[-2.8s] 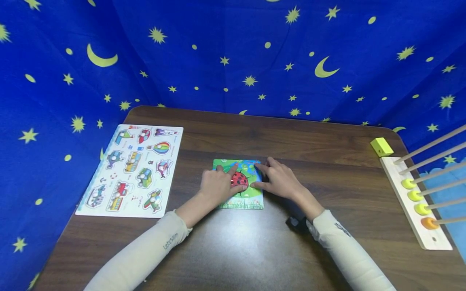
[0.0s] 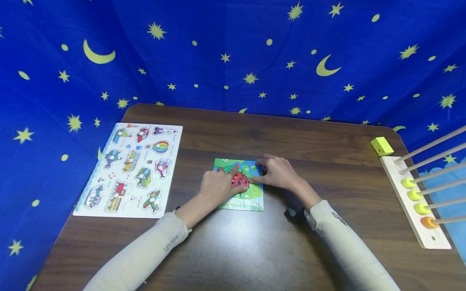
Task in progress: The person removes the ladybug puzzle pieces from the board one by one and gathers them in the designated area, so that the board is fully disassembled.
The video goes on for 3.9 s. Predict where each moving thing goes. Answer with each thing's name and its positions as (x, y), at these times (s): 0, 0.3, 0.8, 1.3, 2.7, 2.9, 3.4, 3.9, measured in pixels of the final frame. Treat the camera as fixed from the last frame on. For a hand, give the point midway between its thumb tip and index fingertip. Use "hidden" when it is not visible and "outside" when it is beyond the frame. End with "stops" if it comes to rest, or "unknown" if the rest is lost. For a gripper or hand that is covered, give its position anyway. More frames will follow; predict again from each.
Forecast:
blue and green corner puzzle piece: (253, 167) (253, 168) (254, 168) (254, 168) (261, 168) (272, 167) (303, 169) (325, 171)
right hand: (252, 174) (251, 172) (252, 174) (252, 172) (262, 171) (272, 171) (303, 172) (325, 175)

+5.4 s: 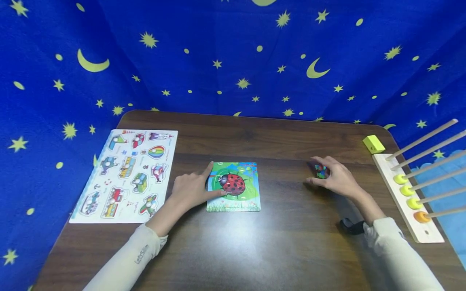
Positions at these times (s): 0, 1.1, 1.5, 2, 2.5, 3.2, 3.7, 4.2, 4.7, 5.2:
right hand: (308, 170) (240, 174) (237, 174) stops

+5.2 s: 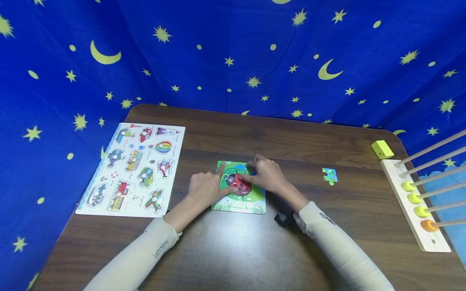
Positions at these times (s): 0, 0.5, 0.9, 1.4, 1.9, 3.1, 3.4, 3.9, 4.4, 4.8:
blue, green and red edge puzzle piece: (240, 168) (240, 168) (239, 169) (239, 169) (240, 169) (251, 168) (265, 169) (297, 168) (308, 169) (308, 169)
right hand: (241, 172) (240, 181) (240, 179) (240, 179) (240, 178) (252, 171) (267, 171) (297, 170) (308, 171) (308, 170)

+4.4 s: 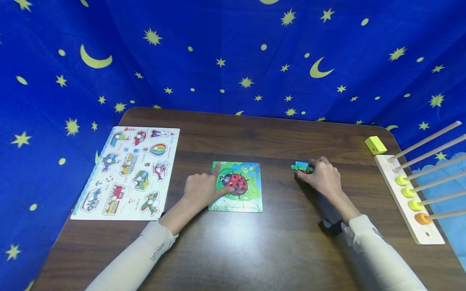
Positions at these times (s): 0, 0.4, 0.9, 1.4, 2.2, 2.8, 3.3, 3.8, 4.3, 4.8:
right hand: (303, 169) (303, 168) (301, 163) (256, 175) (227, 175) stops

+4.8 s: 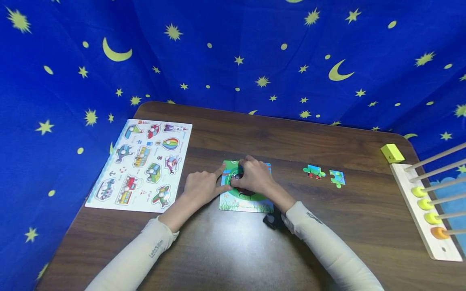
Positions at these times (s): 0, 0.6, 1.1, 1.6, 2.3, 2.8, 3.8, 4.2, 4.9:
green corner puzzle piece: (232, 167) (234, 167) (248, 168) (273, 166) (292, 166) stops
left hand: (227, 175) (227, 176) (227, 176) (227, 176) (227, 176) (227, 176) (243, 189) (254, 193) (252, 192)
right hand: (235, 174) (237, 172) (250, 170) (274, 168) (294, 168) (295, 168) (270, 183) (262, 185) (262, 188)

